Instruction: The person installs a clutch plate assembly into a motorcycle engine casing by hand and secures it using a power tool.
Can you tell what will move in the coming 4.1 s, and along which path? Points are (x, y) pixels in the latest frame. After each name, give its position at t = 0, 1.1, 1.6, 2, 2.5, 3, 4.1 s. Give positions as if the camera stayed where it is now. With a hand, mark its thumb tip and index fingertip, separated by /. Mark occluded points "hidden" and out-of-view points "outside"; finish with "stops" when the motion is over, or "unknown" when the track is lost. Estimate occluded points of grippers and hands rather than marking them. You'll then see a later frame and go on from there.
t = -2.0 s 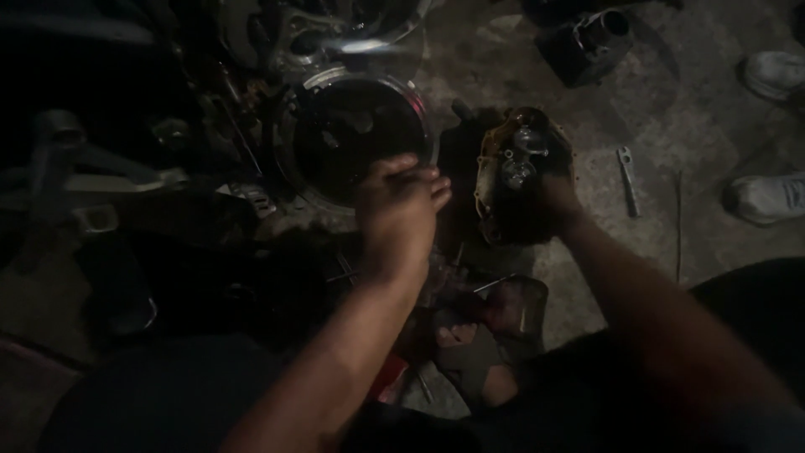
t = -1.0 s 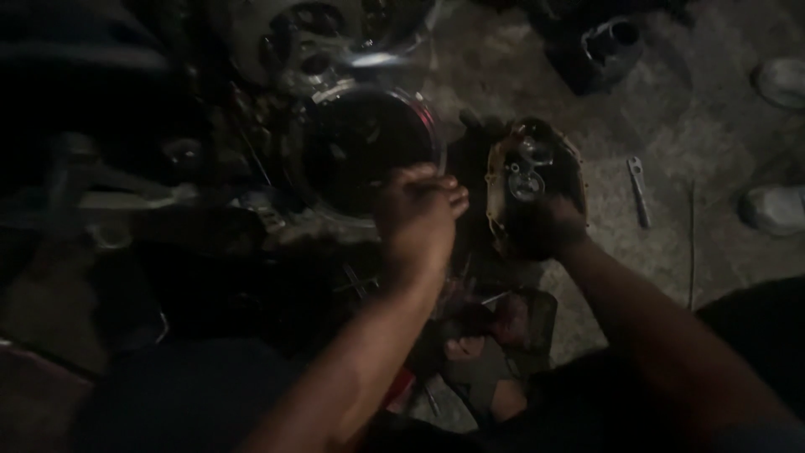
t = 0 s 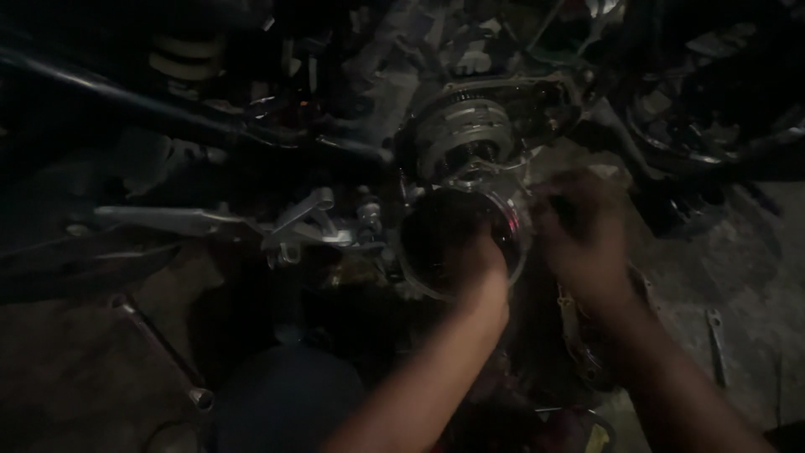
small metal clutch lifter plate: hidden (489, 201) (486, 186) (483, 175) (483, 178) hidden (472, 182)
left hand: (509, 251)/(502, 240) (466, 209)/(481, 214) (427, 207)/(436, 206) (431, 210)/(451, 209) (428, 211)/(440, 205) (428, 209)/(437, 205) (423, 206)/(433, 205)
right hand: (544, 208)/(544, 189) (478, 195)/(492, 177) (476, 182)/(483, 184) (491, 175)/(475, 173) (493, 175)/(481, 173) (490, 180)/(462, 178) (488, 170)/(463, 169)

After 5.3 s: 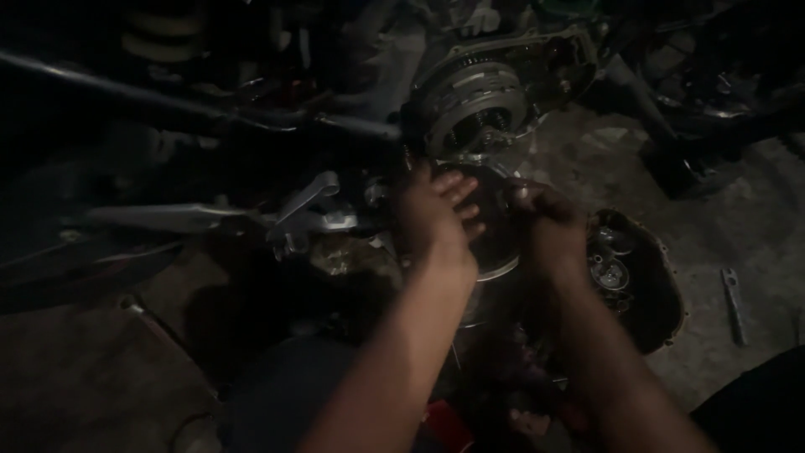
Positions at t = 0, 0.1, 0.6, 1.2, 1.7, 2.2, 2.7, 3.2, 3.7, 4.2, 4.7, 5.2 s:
left hand: (421, 173)/(455, 174) (413, 166)/(460, 174) (409, 166)/(448, 175) (406, 166)/(443, 172) (426, 150)/(443, 144) (423, 141)/(444, 149) (418, 144)/(436, 144) (417, 145)/(435, 147) (419, 147)/(438, 147) (445, 158)/(451, 150) (439, 162)/(463, 176) (439, 170)/(457, 174)
right hand: (516, 204)/(509, 186) (516, 189)/(510, 182) (507, 177)/(512, 165) (491, 181)/(502, 167) (485, 165)/(491, 160) (493, 161)/(493, 161) (497, 157)/(494, 161) (493, 166)/(486, 167) (495, 162)/(481, 167) (485, 176)/(490, 168) (508, 175)/(494, 184) (511, 180)/(498, 186)

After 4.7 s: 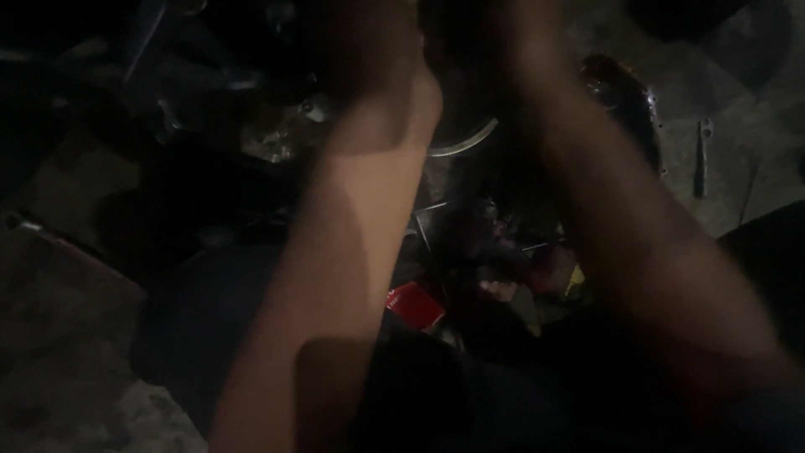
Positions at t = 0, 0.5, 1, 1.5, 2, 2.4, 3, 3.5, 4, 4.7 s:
red and grey cordless impact wrench: (493, 237) (493, 237) (493, 237) (467, 249) (513, 234) (503, 223) (492, 211) (514, 209) (510, 92) (473, 95)
left hand: outside outside outside (337, 9)/(371, 10) (424, 202)/(431, 216) (416, 195)/(419, 204) (422, 193)/(429, 198) outside outside outside
right hand: outside/(465, 15) (488, 3)/(472, 19) outside (439, 106)/(407, 126) (443, 199)/(439, 201) (421, 225)/(426, 212) (469, 245)/(463, 220) (482, 237)/(478, 204) (488, 139)/(490, 103) (504, 68)/(502, 39)

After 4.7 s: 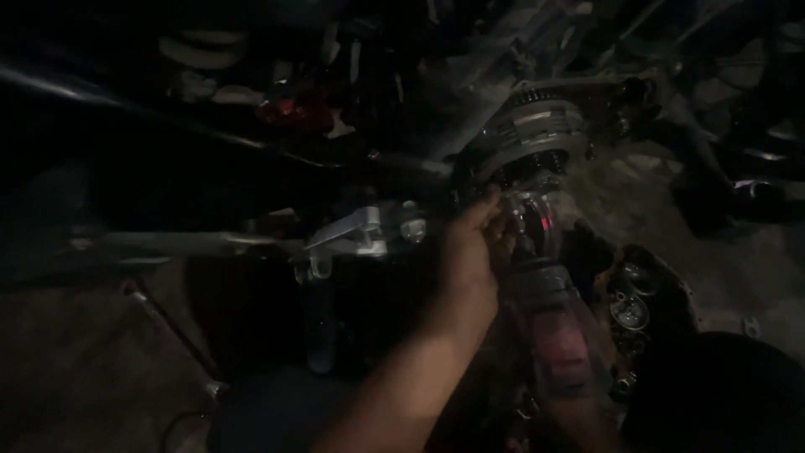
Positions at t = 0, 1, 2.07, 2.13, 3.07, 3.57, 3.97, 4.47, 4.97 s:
red and grey cordless impact wrench: (553, 330) (546, 322) (597, 336) (616, 332) (612, 321) (609, 315) (615, 311) stops
left hand: (492, 191)/(504, 195) (486, 184)/(497, 193) (512, 207)/(518, 208) (530, 220)/(525, 215) (554, 204)/(529, 185) (580, 183)/(555, 178) (585, 179)/(571, 176) (572, 179)/(562, 171) (547, 206)/(537, 182)
right hand: (576, 303)/(580, 284) (553, 313)/(524, 305) (567, 347)/(577, 320) (565, 345)/(586, 314) unknown

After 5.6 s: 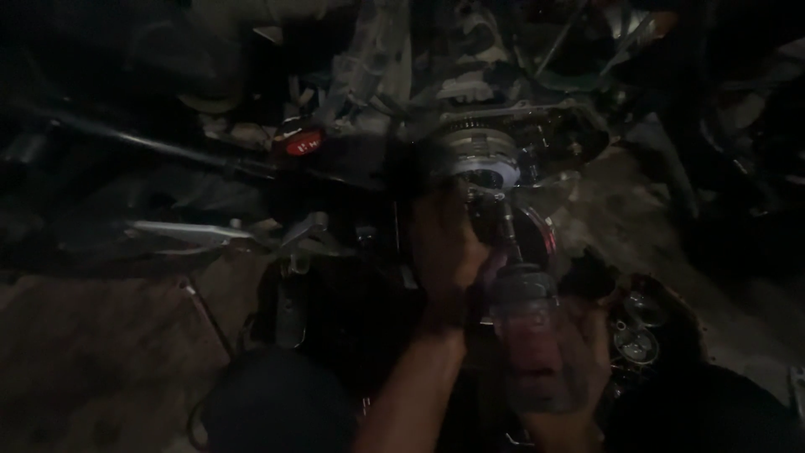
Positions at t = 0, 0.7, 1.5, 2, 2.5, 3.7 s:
red and grey cordless impact wrench: (531, 335) (525, 337) (485, 320) (477, 318) (469, 321) (520, 308)
left hand: (491, 212)/(459, 179) (463, 190)/(455, 166) (447, 220)/(434, 191) (427, 205)/(436, 203) (428, 199)/(440, 210) (432, 190)/(450, 200)
right hand: (510, 345)/(527, 312) (514, 338)/(533, 308) (476, 327)/(490, 296) (471, 319)/(491, 282) (454, 317)/(487, 271) (485, 330)/(542, 295)

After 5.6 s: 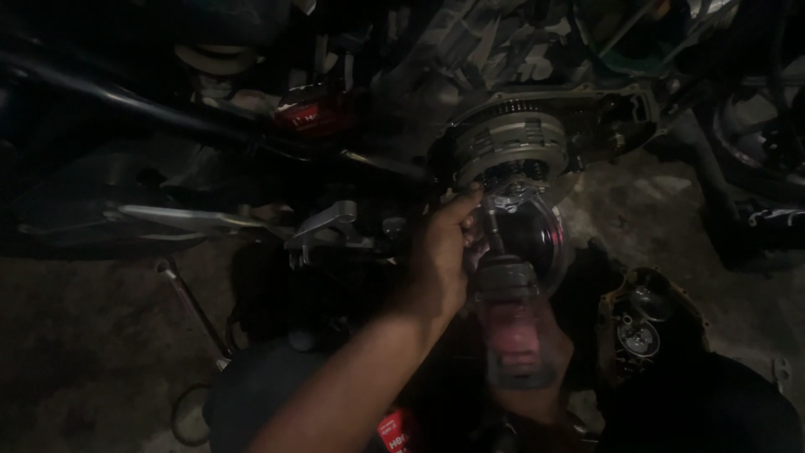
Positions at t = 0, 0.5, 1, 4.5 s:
left hand: (477, 188)/(465, 219) (476, 188)/(478, 209) (487, 179)/(480, 185) (512, 187)/(504, 198)

